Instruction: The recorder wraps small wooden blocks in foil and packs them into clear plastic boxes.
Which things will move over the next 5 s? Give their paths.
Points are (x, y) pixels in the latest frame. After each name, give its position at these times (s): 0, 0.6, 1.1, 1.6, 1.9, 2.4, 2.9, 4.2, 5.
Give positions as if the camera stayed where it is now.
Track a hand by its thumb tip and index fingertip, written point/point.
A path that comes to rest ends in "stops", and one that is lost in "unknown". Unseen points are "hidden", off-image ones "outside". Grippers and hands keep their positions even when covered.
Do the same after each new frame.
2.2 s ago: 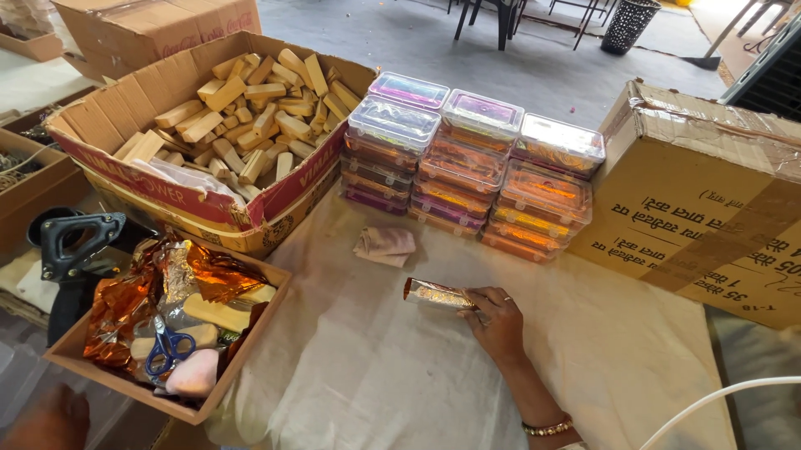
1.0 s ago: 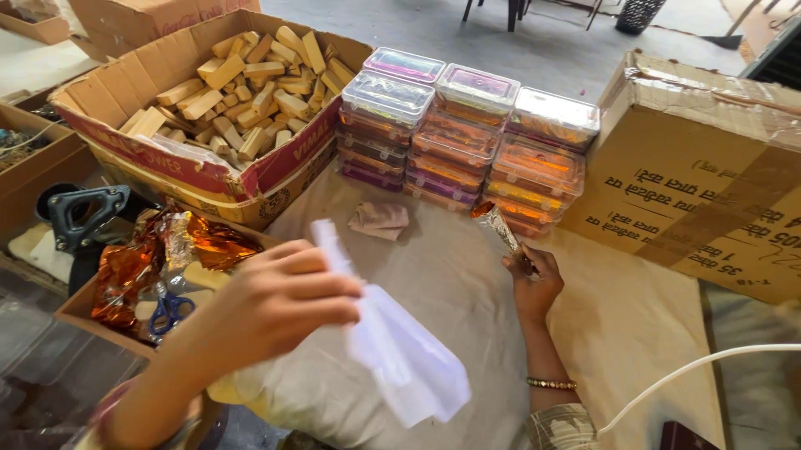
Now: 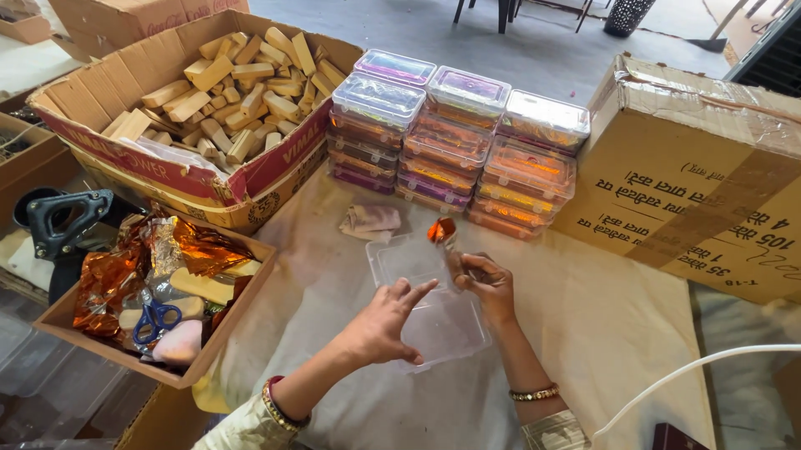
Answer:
foil-wrapped block: (449, 250) (443, 245) (435, 248) (436, 250) (436, 253) (440, 289) (438, 296) (437, 315) (437, 315)
clear plastic box: (438, 319) (392, 299) (392, 299) (392, 299) (392, 299) (392, 299) (392, 299) (439, 287) (443, 297)
left hand: (416, 366)/(433, 278) (399, 340)/(437, 314) unknown
right hand: (463, 275)/(466, 257) (458, 277)/(464, 263) (453, 277)/(463, 262) (454, 277)/(465, 262) (456, 274)/(468, 256) (460, 304)/(464, 282) (464, 318)/(464, 296) (477, 288)/(484, 274) (496, 283)/(504, 259)

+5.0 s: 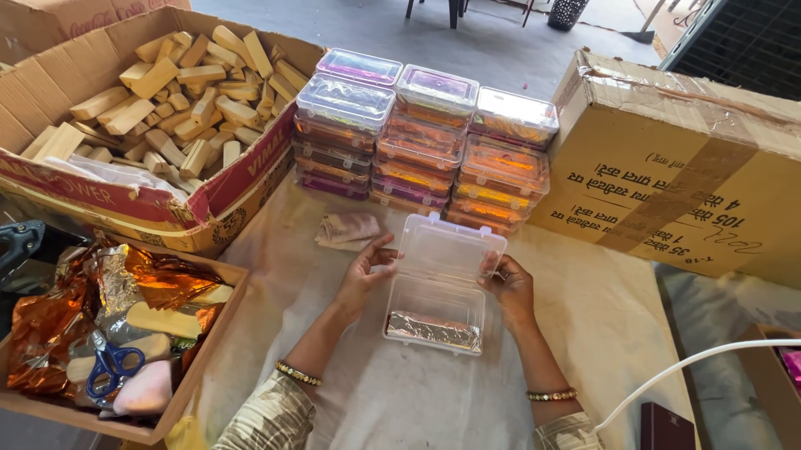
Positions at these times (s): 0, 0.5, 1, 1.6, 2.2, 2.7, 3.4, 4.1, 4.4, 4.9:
foil-wrapped block: (433, 331) (433, 331) (433, 331) (434, 278) (348, 244) (304, 226) (311, 223) stops
clear plastic box: (436, 309) (432, 312) (424, 301) (439, 267) (354, 235) (310, 215) stops
pink cloth: (347, 231) (347, 231) (347, 231) (343, 225) (368, 284) (358, 283) (354, 290) (358, 291) (351, 294) (351, 294)
left hand: (394, 267)/(391, 237) (398, 305)/(391, 294) (396, 292)/(394, 278) (359, 271)/(361, 242) (375, 352)/(397, 330) (376, 346)/(386, 335) (340, 265)/(340, 261) (331, 285)/(340, 282) (320, 326)/(337, 306) (71, 340)/(55, 285)
right hand: (480, 280)/(485, 255) (462, 330)/(460, 311) (442, 349)/(421, 284) (448, 302)/(446, 264) (370, 261)/(365, 233) (317, 249)/(318, 205) (429, 295)/(425, 269) (435, 297)/(430, 272) stops

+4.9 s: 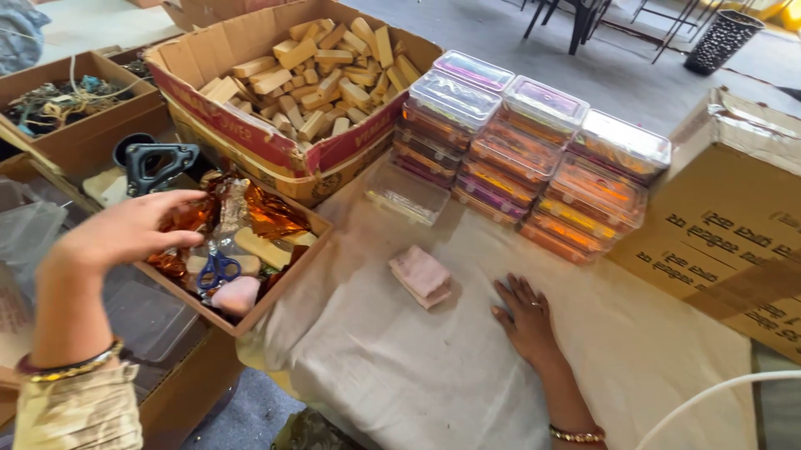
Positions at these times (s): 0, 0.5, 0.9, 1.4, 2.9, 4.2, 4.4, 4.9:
small wooden block: hidden hidden hidden hidden hidden hidden (346, 97) (471, 134)
left hand: (200, 240)/(199, 195) (126, 312)/(115, 284) (177, 350)/(144, 299) (115, 303)/(80, 308) (298, 108)/(293, 82) (326, 116)/(325, 116) (329, 96)/(327, 90) (473, 169)/(474, 170)
right hand: (495, 310)/(498, 283) (482, 308)/(490, 276) (476, 308)/(490, 277) (474, 307)/(489, 277) (472, 324)/(488, 291) (466, 325)/(485, 293) (465, 331)/(483, 297) (484, 310)/(497, 289)

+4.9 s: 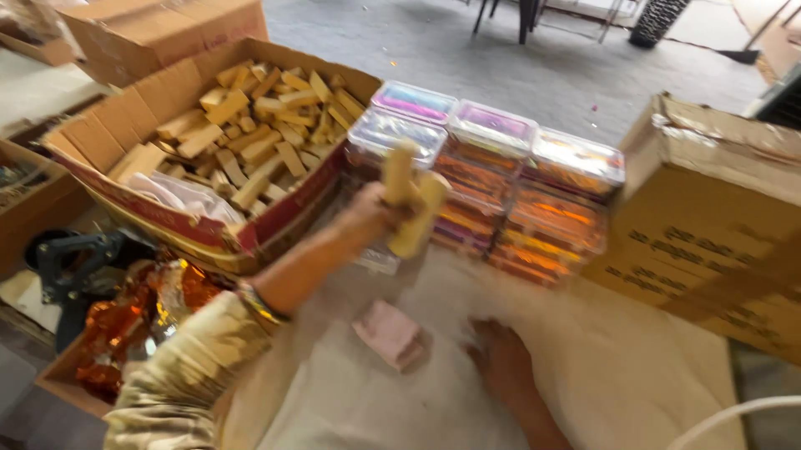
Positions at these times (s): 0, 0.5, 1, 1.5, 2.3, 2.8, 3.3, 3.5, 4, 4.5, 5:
pink cloth: (389, 334) (389, 334) (389, 334) (389, 334) (389, 334) (389, 334) (389, 334) (389, 334) (397, 350) (475, 320) (458, 292)
small wooden block: (399, 175) (494, 306) (478, 340) (480, 339) (479, 337) (480, 330) (481, 323) (473, 325) (475, 328) (494, 306) (479, 318)
small wooden block: (419, 215) (498, 338) (516, 348) (484, 315) (486, 318) (483, 314) (479, 306) (468, 306) (475, 309) (467, 309) (467, 309)
left hand: (412, 213)/(414, 212) (486, 330)/(478, 304) (462, 346)/(479, 316) (469, 348)/(478, 291) (470, 347)/(474, 287) (469, 343)/(473, 286) (466, 336)/(465, 285) (457, 316)/(464, 287) (380, 352)/(401, 332) (485, 323)/(471, 305) (448, 298)/(471, 292)
right hand: (469, 347)/(476, 317) (507, 292)/(502, 280) (499, 327)/(520, 283) (484, 329)/(487, 302) (496, 329)/(489, 307) (495, 353)/(492, 298) (486, 342)/(490, 294) (474, 347)/(475, 303) (473, 345)/(483, 316) (493, 317)/(496, 299) (476, 330)/(479, 306)

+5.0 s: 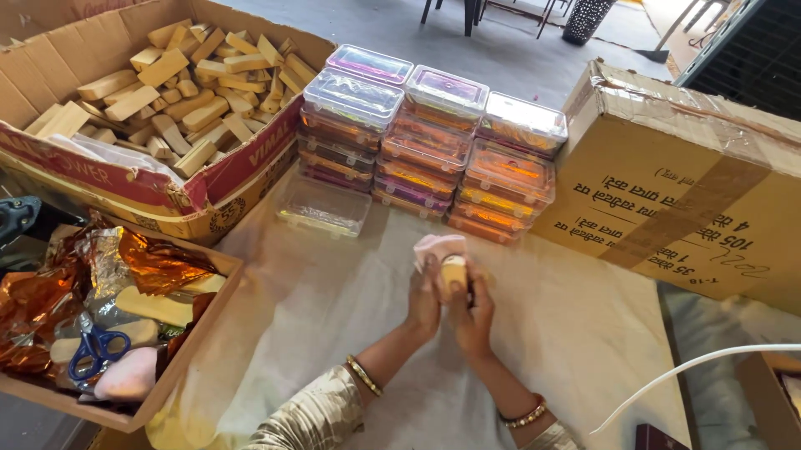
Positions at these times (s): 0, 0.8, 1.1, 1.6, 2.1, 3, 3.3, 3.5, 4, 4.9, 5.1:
pink cloth: (437, 250) (441, 248) (437, 259) (439, 255) (451, 266) (450, 251) (462, 300) (444, 271) (400, 248) (423, 244) (445, 267)
small wooden block: (453, 276) (466, 275) (457, 278) (452, 286) (476, 299) (472, 283) (515, 262) (510, 257) (440, 308) stops
small wooden block: (443, 268) (443, 268) (443, 268) (443, 268) (443, 268) (443, 268) (443, 268) (445, 269) (449, 271) (442, 277) (467, 266)
left hand: (427, 255)/(448, 254) (431, 255)/(453, 245) (438, 261)/(460, 247) (443, 264)/(451, 240) (457, 268)/(460, 250) (432, 252)/(464, 242) (459, 283)/(482, 291) (431, 245)/(449, 250) (393, 236)/(400, 228) (431, 251)/(437, 232) (457, 279)/(451, 249)
right hand: (450, 287)/(454, 268) (451, 288)/(464, 258) (460, 280)/(476, 256) (465, 281)/(466, 263) (451, 293)/(450, 270) (442, 293)/(460, 266) (480, 270)/(503, 250) (472, 271)/(493, 248) (454, 288)/(457, 261) (449, 285)/(445, 272) (473, 281)/(467, 270)

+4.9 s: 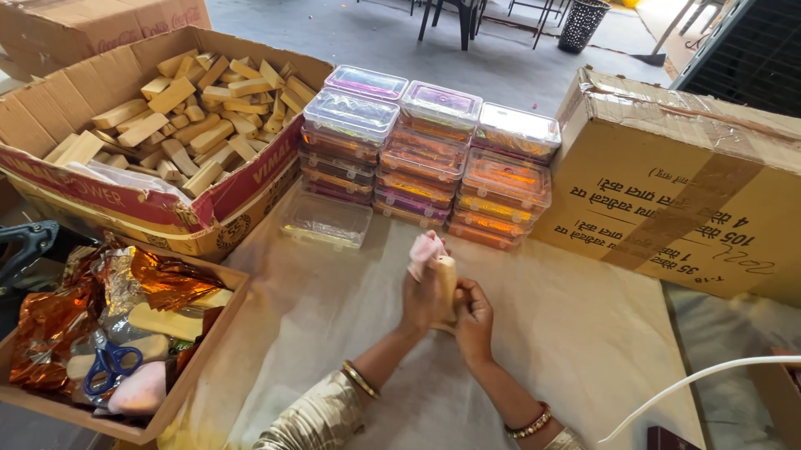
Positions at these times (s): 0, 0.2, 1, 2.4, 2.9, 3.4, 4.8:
pink cloth: (424, 252) (447, 275) (439, 260) (438, 274) (444, 277) (433, 256) (400, 260)
small wooden block: (444, 285) (468, 273) (458, 280) (475, 269) (461, 270) (436, 292) (470, 279)
left hand: (432, 260)/(437, 241) (459, 287)/(452, 257) (435, 268)/(452, 247) (452, 277)/(454, 258) (445, 278)/(446, 247) (433, 253)/(460, 251) (403, 249)/(402, 237)
right hand: (452, 293)/(447, 280) (475, 288)/(469, 277) (456, 291)/(465, 267) (469, 278)/(481, 257) (462, 285)/(469, 259) (435, 306)/(443, 273) (468, 294)/(478, 264)

